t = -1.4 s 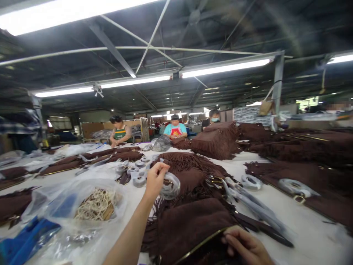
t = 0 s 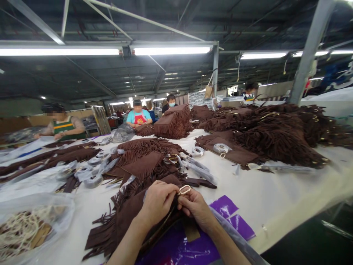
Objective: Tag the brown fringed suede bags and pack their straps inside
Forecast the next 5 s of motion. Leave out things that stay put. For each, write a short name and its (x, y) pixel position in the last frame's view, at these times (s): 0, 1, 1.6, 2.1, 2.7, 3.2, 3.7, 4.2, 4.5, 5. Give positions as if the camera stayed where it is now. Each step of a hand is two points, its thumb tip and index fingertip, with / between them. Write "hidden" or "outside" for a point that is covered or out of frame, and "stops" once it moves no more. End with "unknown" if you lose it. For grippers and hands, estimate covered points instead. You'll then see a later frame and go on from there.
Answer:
brown fringed suede bag: (141, 217) (137, 218) (139, 217) (140, 221) (142, 219) (141, 220) (138, 222) (138, 215) (147, 215) (151, 215)
coiled strap in plastic wrap: hidden (155, 191) (155, 191) (155, 191) (155, 191) (155, 191) (155, 191) (158, 192) (169, 206) hidden
left hand: (174, 193)/(181, 195) (178, 188)/(181, 195) (185, 191)/(182, 187) (184, 191)/(181, 190) (187, 193)/(187, 194) (184, 195)/(185, 201) (180, 202)/(184, 200) (162, 214)/(165, 216) (157, 193)/(158, 199) (157, 198)/(159, 205)
right hand: (178, 196)/(181, 196) (193, 187)/(192, 187) (191, 191)/(190, 192) (188, 193)/(187, 194) (190, 191)/(189, 195) (188, 194)/(187, 197) (187, 185)/(185, 189) (164, 184)/(167, 182) (186, 203)/(189, 197) (162, 216)/(152, 209)

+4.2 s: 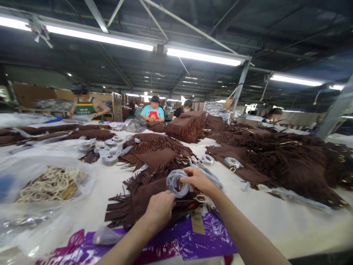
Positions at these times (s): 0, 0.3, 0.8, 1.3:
brown fringed suede bag: (152, 199) (161, 200) (165, 202) (164, 205)
coiled strap in plastic wrap: (178, 183) (195, 195) hidden hidden
left hand: (173, 204)/(174, 207) (172, 184)/(172, 190) (175, 187)/(175, 194) (141, 210)/(148, 216)
right hand: (179, 178)/(181, 177) (203, 198)/(205, 194) (172, 205)/(164, 197) (202, 216)/(196, 214)

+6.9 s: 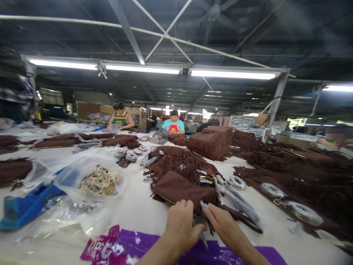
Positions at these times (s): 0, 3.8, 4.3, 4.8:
kraft paper hang tag with string: hidden hidden (91, 178) (143, 184)
left hand: (201, 221)/(194, 212) (90, 195)/(90, 197) (96, 159)/(94, 165) (148, 161)/(148, 166)

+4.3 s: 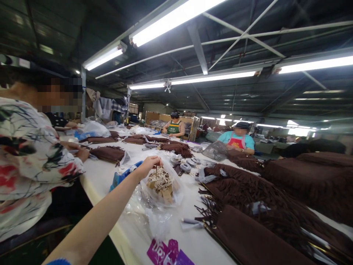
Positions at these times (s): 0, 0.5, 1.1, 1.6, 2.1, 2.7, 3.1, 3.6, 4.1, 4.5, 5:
kraft paper hang tag with string: (157, 177) (211, 208) outside outside outside hidden hidden hidden hidden hidden hidden
left hand: (162, 160)/(161, 165) (217, 180)/(218, 187) (254, 242)/(260, 252) outside unknown

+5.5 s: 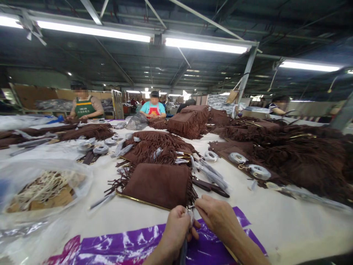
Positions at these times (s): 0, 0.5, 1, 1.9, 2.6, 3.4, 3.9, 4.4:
kraft paper hang tag with string: (232, 254) (227, 250) (228, 248) (225, 247) (219, 231) (217, 231) (217, 234) (220, 235)
left hand: (194, 214)/(192, 217) (195, 215)/(191, 215) (197, 217)/(189, 215) (189, 216)/(191, 217) (177, 200)/(180, 203) (193, 200)/(192, 206) (189, 188)/(186, 195) (189, 201)/(188, 204)
right hand: (199, 205)/(200, 213) (195, 206)/(196, 213) (197, 206)/(194, 211) (197, 209)/(194, 214) (199, 204)/(196, 205) (191, 194)/(191, 199) (190, 201)/(191, 206) (192, 201)/(193, 207)

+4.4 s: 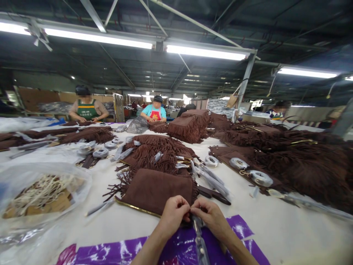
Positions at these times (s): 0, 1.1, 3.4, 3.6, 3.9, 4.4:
left hand: (190, 208)/(188, 211) (182, 201)/(181, 200) (84, 263)/(98, 257) (20, 264)/(42, 242) (35, 260)/(51, 239) (40, 263)/(53, 231)
right hand: (192, 208)/(194, 215) (208, 201)/(198, 198) unknown

